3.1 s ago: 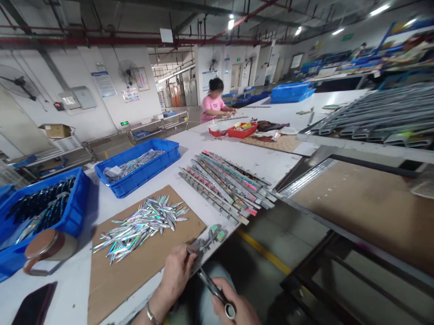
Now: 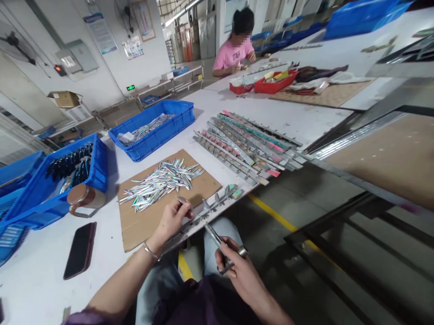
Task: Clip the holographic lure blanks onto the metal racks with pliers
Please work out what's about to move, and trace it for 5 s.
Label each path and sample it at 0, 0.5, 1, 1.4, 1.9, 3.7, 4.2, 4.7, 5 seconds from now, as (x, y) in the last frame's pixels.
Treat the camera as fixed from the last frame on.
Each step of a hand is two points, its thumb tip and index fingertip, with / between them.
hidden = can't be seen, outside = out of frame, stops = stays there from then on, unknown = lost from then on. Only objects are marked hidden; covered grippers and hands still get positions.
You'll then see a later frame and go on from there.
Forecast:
metal pliers tool: (220, 246) (210, 239) (217, 239) (212, 237) (216, 239) hidden hidden (217, 256) (211, 247)
holographic lure blank: (184, 201) (193, 208) (198, 207) (198, 207) (198, 208) (196, 212) stops
left hand: (189, 203)/(189, 209) (197, 210)/(198, 215) (200, 210)/(199, 216) (201, 210)/(199, 217) (200, 212)/(200, 218) (191, 178)/(194, 178) (198, 173)/(200, 172) (168, 197)/(169, 201) (174, 204)/(172, 208)
right hand: (222, 243)/(220, 245) (211, 242)/(207, 231) (220, 236)/(212, 239) (210, 238)/(209, 231) (214, 240)/(212, 232) unknown

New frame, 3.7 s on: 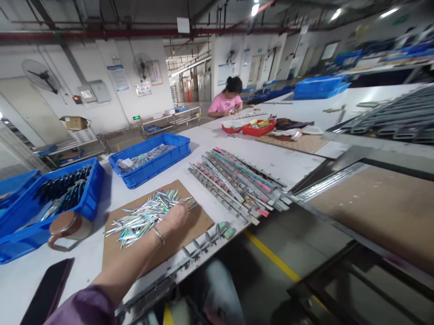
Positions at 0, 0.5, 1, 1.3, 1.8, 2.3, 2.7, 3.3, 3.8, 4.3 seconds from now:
metal pliers tool: hidden hidden (209, 314) (202, 301) (192, 297) (195, 302) (196, 295) (195, 299) (194, 296) (196, 290)
holographic lure blank: hidden hidden (165, 231) (162, 235) (162, 253) (168, 256) (174, 258) (177, 259) stops
left hand: (186, 211)/(189, 212) (193, 206)/(195, 205) (160, 231)/(161, 236) (166, 241)/(163, 245) (175, 255)/(174, 256) (178, 259)/(177, 263) (183, 262)/(181, 267) (184, 263)/(183, 267) (184, 264)/(183, 268) (177, 269)/(183, 265)

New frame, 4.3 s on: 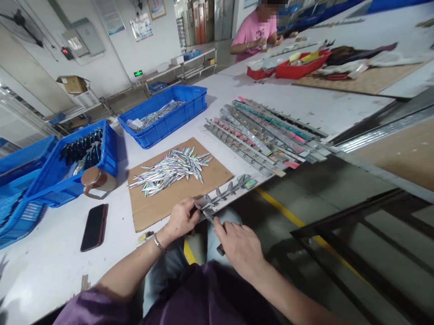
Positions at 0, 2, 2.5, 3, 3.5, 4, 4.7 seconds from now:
metal pliers tool: (214, 226) (219, 235) (206, 236) (205, 232) (202, 234) (205, 232) (201, 232)
holographic lure blank: hidden hidden (176, 204) (182, 205) (186, 210) stops
right hand: (222, 226)/(216, 219) (214, 236)/(212, 233) (210, 232)/(204, 235) (208, 229)/(202, 233) (203, 234)/(200, 234) (210, 237)/(207, 229) (206, 231)/(198, 237)

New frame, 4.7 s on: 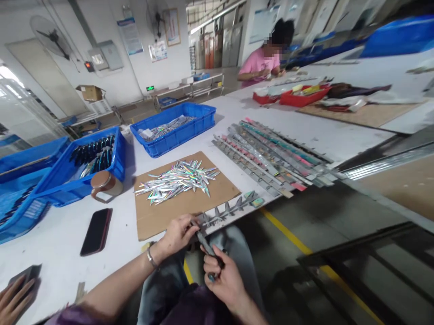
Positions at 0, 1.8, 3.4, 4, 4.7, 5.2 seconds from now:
metal pliers tool: (207, 247) (209, 243) (197, 260) (199, 261) (200, 255) (200, 256)
left hand: (197, 228)/(199, 229) (204, 193)/(205, 196) (189, 236)/(189, 238) (189, 232)/(188, 235) (189, 233)/(189, 236) (187, 233)/(189, 231)
right hand: (212, 247)/(203, 253) (210, 245)/(203, 246) (201, 252)/(194, 259) (198, 252)/(190, 264) (195, 253)/(198, 256) (204, 262)/(198, 252)

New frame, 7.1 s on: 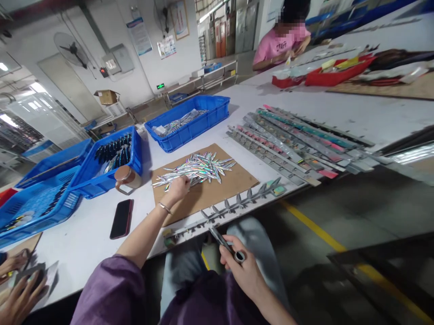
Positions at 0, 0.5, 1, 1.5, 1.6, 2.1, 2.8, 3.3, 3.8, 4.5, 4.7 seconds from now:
metal pliers tool: (224, 243) (211, 245) (209, 243) (217, 245) (214, 243) (210, 249) (213, 242) (213, 241) (207, 252) (200, 250) (203, 251)
holographic lure blank: (188, 181) (184, 209) (189, 213) (196, 217) stops
holographic lure blank: hidden hidden hidden hidden hidden hidden hidden (180, 188) (167, 216) (183, 226) (182, 224)
left hand: (187, 184)/(189, 187) (192, 214)/(192, 214) (195, 218)/(195, 220) (200, 222)/(201, 223) (200, 222)/(201, 224) (200, 223)/(201, 223) (189, 215)/(195, 213) (178, 194)/(177, 194) (178, 216)/(178, 217) (190, 228)/(190, 232) (190, 228)/(189, 230)
right hand: (220, 243)/(220, 241) (215, 241)/(209, 246) (212, 249)/(209, 238) (215, 244)/(212, 243) (215, 249)/(214, 241) (213, 243)/(209, 248) (212, 242)/(211, 244) (210, 242)/(210, 244) (205, 249)/(205, 251) (199, 256)/(199, 244) (199, 253)/(201, 249)

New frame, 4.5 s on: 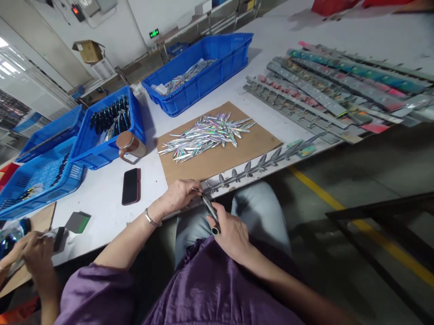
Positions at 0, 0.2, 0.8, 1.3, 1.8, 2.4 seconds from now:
right hand: (210, 217)/(210, 207) (213, 214)/(213, 211) (216, 209)/(209, 212) (214, 204)/(205, 210) stops

